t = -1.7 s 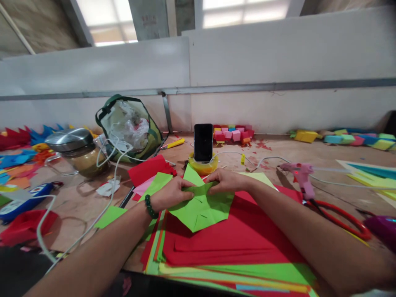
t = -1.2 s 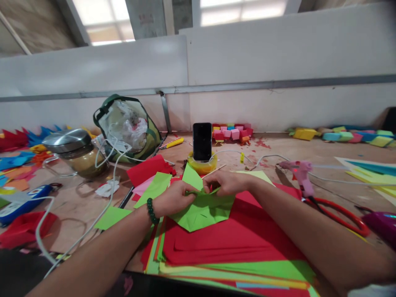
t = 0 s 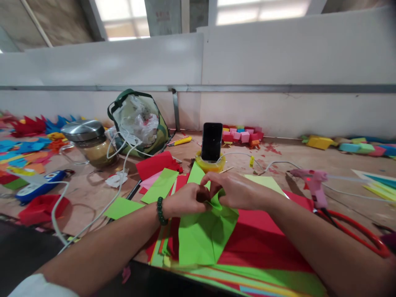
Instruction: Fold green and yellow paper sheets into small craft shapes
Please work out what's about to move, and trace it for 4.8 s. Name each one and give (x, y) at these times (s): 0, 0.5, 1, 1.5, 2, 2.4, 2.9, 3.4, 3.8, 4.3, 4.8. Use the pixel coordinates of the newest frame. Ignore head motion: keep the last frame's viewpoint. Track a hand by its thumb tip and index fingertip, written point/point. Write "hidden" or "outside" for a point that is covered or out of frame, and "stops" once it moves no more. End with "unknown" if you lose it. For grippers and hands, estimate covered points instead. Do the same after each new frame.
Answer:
creased green origami paper: (207, 228) (213, 231) (212, 213) (215, 202) (211, 204) (216, 200) (220, 208) (207, 191) (220, 176) (217, 190) (218, 206)
left hand: (209, 210)/(210, 206) (209, 209)/(210, 203) (206, 191)/(210, 184) (215, 193)/(219, 179) (201, 186)/(203, 191) (205, 184)/(204, 185) (207, 187)/(204, 191) (209, 189)/(208, 163) (212, 193)/(211, 162) (212, 191)/(216, 171) (207, 177)/(207, 186)
right hand: (226, 199)/(203, 190) (214, 191)/(200, 170) (208, 181)/(208, 185) (217, 171)/(216, 176) (209, 177)/(209, 179) (214, 181)/(214, 180) (208, 182)/(215, 185) (218, 171)/(217, 172) (223, 176)/(218, 173) (218, 181)/(223, 188) (205, 180)/(212, 179)

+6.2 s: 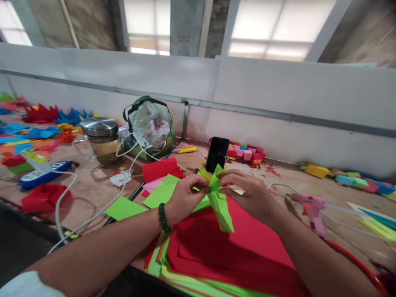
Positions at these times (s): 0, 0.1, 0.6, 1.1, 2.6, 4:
creased green origami paper: (219, 202) (222, 206) (221, 211) (222, 214) (215, 206) (220, 212)
left hand: (208, 189)/(209, 189) (209, 190)/(209, 191) (210, 190)/(209, 193) (210, 191)/(210, 193) (211, 197)/(215, 201) (209, 191)/(209, 191)
right hand: (223, 188)/(219, 188) (224, 187)/(218, 189) (220, 189)/(219, 192) (219, 189)/(222, 194) (221, 192)/(209, 175) (214, 191)/(212, 192)

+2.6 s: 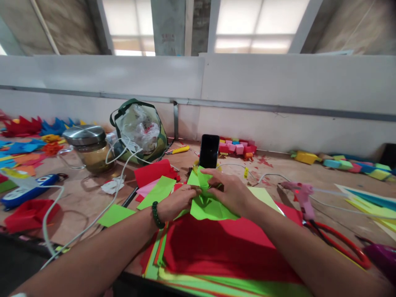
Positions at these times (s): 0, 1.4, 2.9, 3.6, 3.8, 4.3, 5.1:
creased green origami paper: (208, 203) (213, 208) (217, 206) (212, 213) (210, 213) (207, 201) (201, 201)
left hand: (204, 194)/(207, 198) (201, 189)/(201, 189) (208, 196)/(205, 178) (202, 197)/(205, 193) (202, 198)/(208, 194) (209, 200)/(208, 194) (203, 198)/(203, 185)
right hand: (213, 189)/(200, 173) (206, 188)/(204, 189) (211, 185)/(210, 185) (213, 189)/(211, 192) (210, 193)/(207, 192) (216, 188)/(212, 188) (205, 202)/(207, 202)

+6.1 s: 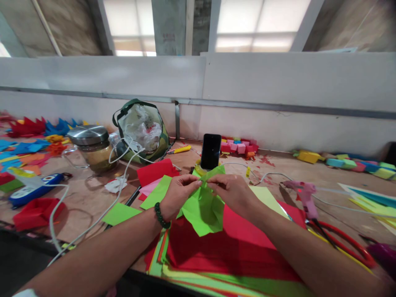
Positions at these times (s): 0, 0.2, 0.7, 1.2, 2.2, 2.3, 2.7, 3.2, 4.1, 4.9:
creased green origami paper: (204, 205) (207, 204) (209, 206) (211, 209) (208, 212) (208, 213) (206, 209) (205, 208) (209, 212) (212, 214)
left hand: (204, 183)/(201, 183) (206, 184)/(203, 184) (205, 188)/(205, 187) (202, 188)/(204, 188) (204, 189)/(205, 190) (204, 190)/(205, 191) (215, 198)/(214, 185) (207, 193)/(204, 189) (210, 194)/(203, 194) (211, 195)/(203, 194)
right hand: (211, 184)/(205, 187) (211, 184)/(205, 186) (209, 185)/(206, 189) (209, 186)/(206, 190) (211, 188)/(210, 192) (211, 188)/(210, 192) (217, 188)/(217, 192) (217, 191)/(217, 195) (216, 191)/(216, 195) (218, 189)/(215, 193)

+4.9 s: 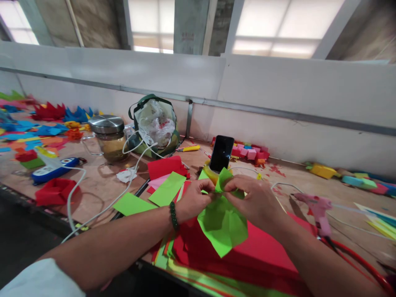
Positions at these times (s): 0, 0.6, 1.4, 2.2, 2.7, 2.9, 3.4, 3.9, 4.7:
creased green origami paper: (222, 216) (220, 218) (226, 229) (224, 227) (224, 221) (224, 220) (224, 213) (224, 222) (222, 220)
left hand: (222, 197)/(214, 195) (214, 199)/(213, 197) (219, 207)/(216, 209) (217, 205)/(214, 206) (220, 207)/(217, 202) (224, 207)/(221, 202) (225, 196)/(214, 193) (225, 196)/(222, 195) (222, 190)/(218, 192)
right hand: (230, 192)/(227, 195) (223, 196)/(226, 191) (226, 198)/(211, 179) (237, 182)/(240, 170) (222, 192)/(218, 175) (223, 188)/(220, 176) (234, 188)/(220, 170) (233, 188)/(223, 188) (234, 185)/(228, 184)

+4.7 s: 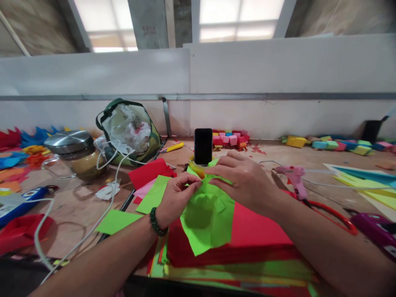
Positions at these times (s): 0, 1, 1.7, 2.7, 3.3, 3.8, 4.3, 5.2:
creased green origami paper: (207, 213) (211, 221) (212, 227) (211, 214) (206, 210) (205, 204) (205, 208) (203, 202)
left hand: (203, 184)/(202, 186) (209, 194)/(209, 195) (211, 196)/(208, 197) (213, 202)/(216, 188) (206, 194)/(204, 190) (207, 187)/(201, 187) (200, 191)/(200, 191) (204, 193)/(203, 196)
right hand: (213, 176)/(207, 176) (220, 188)/(211, 192) (225, 196)/(216, 199) (222, 188)/(219, 196) (215, 187)/(212, 194) (208, 184)/(210, 181) (210, 188)/(205, 178) (210, 187)/(198, 169)

